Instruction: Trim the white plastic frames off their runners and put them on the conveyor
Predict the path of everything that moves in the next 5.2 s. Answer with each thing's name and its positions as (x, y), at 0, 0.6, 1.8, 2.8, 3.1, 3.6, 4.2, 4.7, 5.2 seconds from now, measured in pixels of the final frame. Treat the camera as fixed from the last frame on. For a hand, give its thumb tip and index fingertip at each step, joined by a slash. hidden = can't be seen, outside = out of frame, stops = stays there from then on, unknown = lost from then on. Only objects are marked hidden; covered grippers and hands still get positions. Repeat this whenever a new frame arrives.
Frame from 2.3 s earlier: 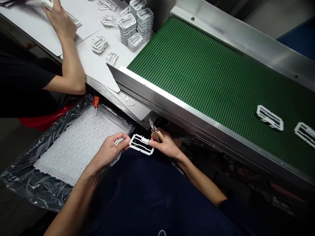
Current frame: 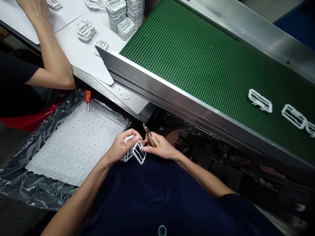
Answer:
wooden-handled cutting pliers: (150, 136) (158, 135) (170, 141) (164, 132) (174, 130) (139, 142) (265, 95) (194, 146) (169, 140)
stack of white plastic frames: (128, 149) (134, 153) (139, 155) (139, 145) (140, 143) (140, 155) (139, 141) (138, 150) (127, 155)
white plastic frame: (139, 152) (145, 150) (151, 153) (149, 143) (157, 140) hidden hidden hidden hidden
white plastic frame: (260, 101) (260, 101) (260, 101) (260, 101) (260, 101) (260, 101) (252, 94) (173, 153) (152, 147)
left hand: (142, 137)/(141, 139) (141, 136)/(148, 134) (155, 138)/(159, 142) (144, 124)/(153, 130) (139, 122)/(151, 128) (149, 132)/(151, 131) (145, 129)/(146, 127) (156, 137)/(154, 141) (147, 145)/(146, 148)
right hand: (145, 150)/(149, 144) (149, 145)/(152, 141) (181, 144)/(177, 141) (155, 142)/(159, 139) (163, 139)/(166, 137) (145, 149)/(145, 141) (259, 103)/(265, 97) (189, 166)/(188, 142) (161, 148)/(161, 135)

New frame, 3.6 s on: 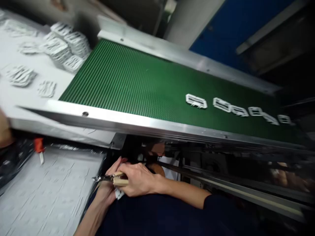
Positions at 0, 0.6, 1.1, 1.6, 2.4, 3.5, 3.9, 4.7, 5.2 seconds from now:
wooden-handled cutting pliers: (112, 179) (201, 99) (157, 168) (142, 164) (146, 151) (145, 151) (143, 156) (134, 166) (132, 166)
stack of white plastic frames: (119, 192) (115, 176) (113, 190) (97, 206) (105, 201) (104, 190) (103, 188) (107, 177) (107, 179)
white plastic frame: (196, 101) (196, 98) (141, 185) (127, 179) (128, 171) (128, 169) (127, 177) (128, 191) (126, 193)
left hand: (124, 160)/(127, 158) (118, 159)/(119, 157) (130, 165)/(130, 169) (120, 180)/(121, 184) (121, 176)/(121, 176) (121, 166)/(117, 174) (120, 164)/(122, 164) (124, 179)/(121, 182) (123, 176)/(120, 182)
right hand: (121, 185)/(120, 175) (200, 105)/(203, 100) (156, 195)/(153, 165) (136, 177)/(133, 162) (137, 162)/(139, 159) (137, 161)/(139, 159) (135, 167)/(137, 164) (129, 177)/(130, 174) (124, 180)/(126, 174)

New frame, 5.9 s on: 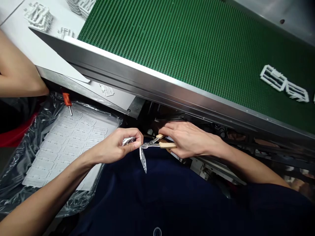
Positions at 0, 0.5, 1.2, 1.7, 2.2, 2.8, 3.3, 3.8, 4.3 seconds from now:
wooden-handled cutting pliers: (158, 143) (159, 141) (158, 127) (162, 135) (162, 135) (166, 125) (168, 125) (140, 134) (129, 93)
stack of white plastic frames: (128, 141) (131, 141) (137, 144) (130, 148) (130, 148) (132, 145) (139, 139) (132, 147) hidden
white plastic frame: (143, 159) (144, 161) (148, 152) (139, 147) (140, 148) (143, 142) (155, 133) hidden hidden
left hand: (142, 143)/(138, 149) (145, 144)/(141, 148) (151, 146)/(153, 137) (136, 134)/(146, 130) (138, 138)/(148, 133) (138, 131)/(146, 125) (136, 119)/(146, 119) (128, 131)/(129, 131) (99, 155)/(97, 153)
right hand: (171, 145)/(164, 140) (171, 140)/(170, 140) (153, 137)/(156, 135) (167, 140)/(162, 132) (172, 138)/(164, 132) (164, 133)/(164, 132) (159, 137)/(161, 133) (138, 139)/(140, 134) (122, 95)/(134, 90)

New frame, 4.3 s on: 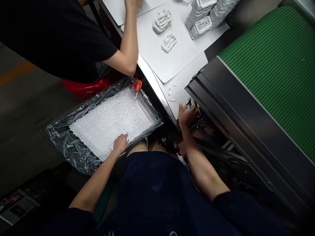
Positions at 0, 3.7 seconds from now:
left hand: (129, 140)/(127, 137) outside
right hand: (183, 106)/(194, 106) outside

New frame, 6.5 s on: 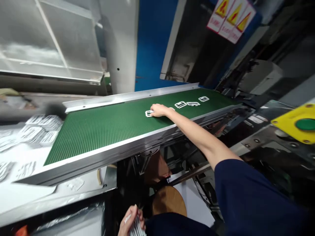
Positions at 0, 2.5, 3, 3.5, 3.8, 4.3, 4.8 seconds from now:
stack of white plastic frames: (136, 226) outside outside outside outside outside outside
white plastic frame: (152, 113) (111, 229) (114, 235) outside outside outside outside
left hand: (138, 206)/(139, 214) outside outside outside outside outside outside
right hand: (152, 115)/(153, 111) (126, 209)/(141, 211) (114, 225)/(116, 225) (116, 233)/(118, 233) outside outside (108, 190)/(110, 189)

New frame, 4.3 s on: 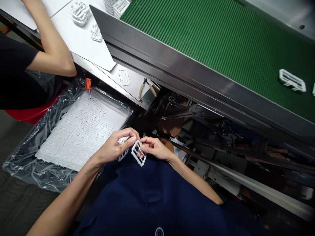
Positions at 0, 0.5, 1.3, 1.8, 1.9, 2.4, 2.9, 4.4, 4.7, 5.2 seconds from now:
wooden-handled cutting pliers: (146, 87) (146, 87) (149, 95) (157, 135) (157, 136) (155, 138) (157, 137) (160, 139) (159, 142) (161, 144)
stack of white plastic frames: (123, 147) (124, 144) (123, 139) (132, 137) (133, 137) (134, 139) (134, 139) (128, 155) (128, 157) (130, 160)
left hand: (137, 138)/(137, 144) (136, 140)/(136, 146) (135, 137)/(135, 142) (144, 136)/(142, 140) (144, 136)/(142, 141) (143, 138)/(141, 143) (145, 136)/(142, 142) (131, 133)/(144, 136) (133, 138)/(145, 139) (135, 143)/(146, 142)
right hand: (142, 148)/(137, 146) (145, 106)/(146, 107) (153, 101)/(150, 101) (170, 142)/(160, 135) (168, 143)/(160, 135) (165, 144)/(166, 138) (170, 142)/(170, 143) (159, 143)/(158, 137) (162, 146)/(158, 138) (165, 147)/(161, 143)

